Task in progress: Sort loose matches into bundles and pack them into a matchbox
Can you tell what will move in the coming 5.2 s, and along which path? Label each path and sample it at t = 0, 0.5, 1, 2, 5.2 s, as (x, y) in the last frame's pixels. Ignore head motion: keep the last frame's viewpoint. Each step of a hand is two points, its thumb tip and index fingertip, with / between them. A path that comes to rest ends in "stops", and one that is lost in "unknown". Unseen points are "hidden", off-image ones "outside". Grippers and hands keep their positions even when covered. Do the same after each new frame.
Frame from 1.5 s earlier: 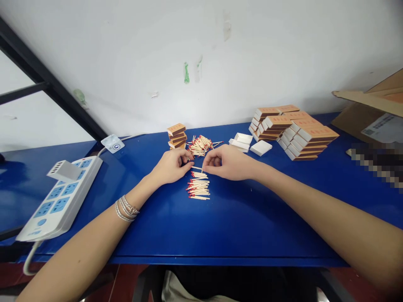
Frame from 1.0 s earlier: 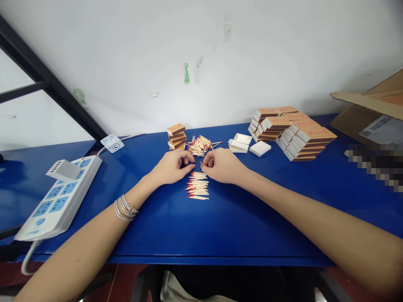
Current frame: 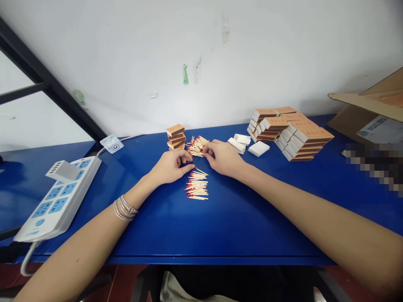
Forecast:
single red-tipped match: (201, 153) (204, 152) (206, 155) (200, 170) hidden
left hand: (194, 167)/(191, 162) (189, 163)/(189, 160) (189, 165)/(191, 161) (187, 163)/(188, 159) (185, 165)/(176, 155)
right hand: (207, 153)/(204, 155) (212, 154)/(209, 155) (209, 157)/(207, 156) (203, 169)/(202, 171) (194, 189)/(194, 177)

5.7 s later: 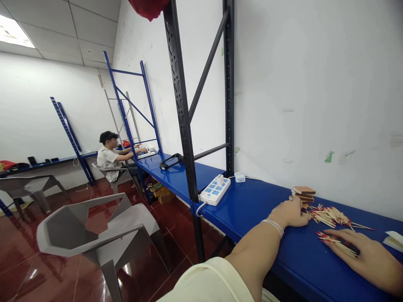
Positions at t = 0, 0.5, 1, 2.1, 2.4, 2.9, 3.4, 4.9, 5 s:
bundle of red-tipped matches: (336, 243) (334, 236) (333, 235) (336, 239) (337, 239) (337, 238) (332, 237) (324, 233) (326, 230)
left hand: (309, 217)/(301, 204) (314, 217)/(310, 213) (307, 215)/(309, 211) (333, 229)/(335, 230) (334, 238)/(343, 234) (335, 237)/(338, 235) (337, 235)/(335, 234) (325, 234)/(314, 229) (326, 233)/(315, 229)
right hand: (325, 241)/(318, 233) (329, 240)/(320, 235) (328, 235)/(323, 228) (339, 243)/(336, 232) (344, 246)/(341, 237) (340, 243)/(341, 237) (337, 241)/(338, 236) (329, 233)/(333, 236) (328, 230)/(332, 233)

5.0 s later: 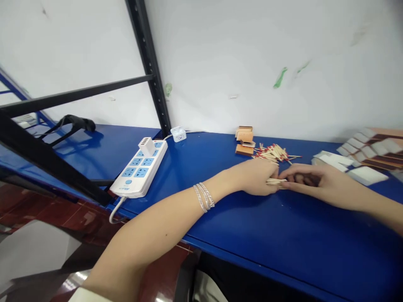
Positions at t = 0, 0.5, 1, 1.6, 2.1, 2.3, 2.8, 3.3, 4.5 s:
bundle of red-tipped matches: (275, 182) (276, 177) (280, 177) (273, 177) (282, 183) (286, 187) (281, 190) stops
left hand: (278, 188)/(268, 188) (283, 182)/(275, 180) (285, 177)/(274, 180) (291, 195)/(273, 184) (290, 189)/(278, 184) (293, 193)/(283, 187) (252, 153)/(249, 139) (249, 148)/(250, 141) (246, 152)/(248, 140)
right hand: (280, 184)/(276, 182) (288, 180)/(282, 178) (288, 177)/(284, 175) (281, 185)/(280, 178) (292, 192)/(285, 182) (297, 182)/(288, 180) (291, 177)/(284, 177) (289, 179)/(281, 177) (290, 179)/(284, 180)

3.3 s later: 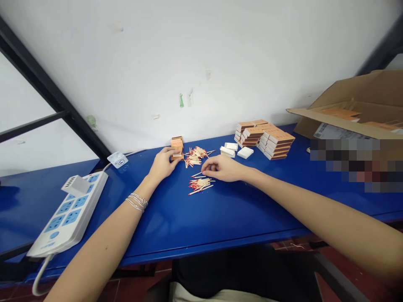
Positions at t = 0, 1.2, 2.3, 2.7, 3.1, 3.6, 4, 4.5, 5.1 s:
orange matchbox sleeve: (178, 156) (176, 158) (177, 157) (176, 155) (174, 156) stops
orange matchbox sleeve: (177, 146) (177, 148) (177, 150) (176, 148) (175, 149) (170, 150) stops
left hand: (180, 158)/(180, 152) (180, 162)/(179, 152) (177, 156)/(175, 151) (180, 160)/(175, 150) (175, 156)/(172, 150) (174, 158)/(169, 148) (171, 157)/(165, 148) stops

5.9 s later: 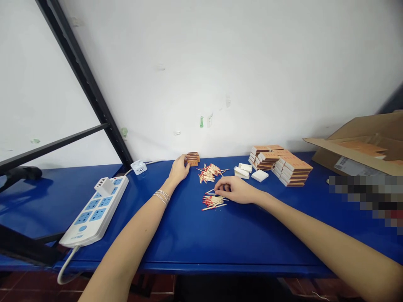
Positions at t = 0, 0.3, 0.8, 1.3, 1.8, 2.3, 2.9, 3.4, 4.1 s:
left hand: (189, 163)/(190, 157) (193, 165)/(185, 154) (195, 163)/(190, 157) (196, 164)/(193, 155) (195, 164)/(192, 155) (194, 164)/(192, 156) (184, 159)/(179, 150) (200, 179)/(198, 180) (221, 212)/(212, 195)
right hand: (216, 192)/(216, 193) (216, 189)/(215, 189) (193, 162)/(200, 159) (191, 160)/(198, 155) (191, 162)/(196, 158) (191, 163)/(196, 160) (217, 169)/(215, 161) (229, 171)/(224, 169) (226, 209)/(218, 187)

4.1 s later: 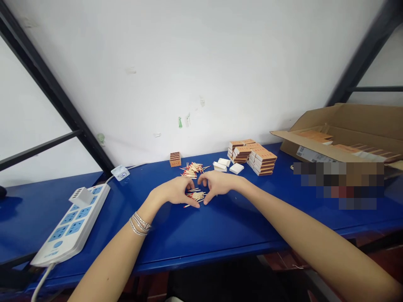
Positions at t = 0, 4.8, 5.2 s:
left hand: (199, 208)/(193, 193) (200, 200)/(194, 200) (199, 191)/(195, 192)
right hand: (206, 205)/(198, 185) (195, 188)/(198, 191) (203, 190)/(201, 189)

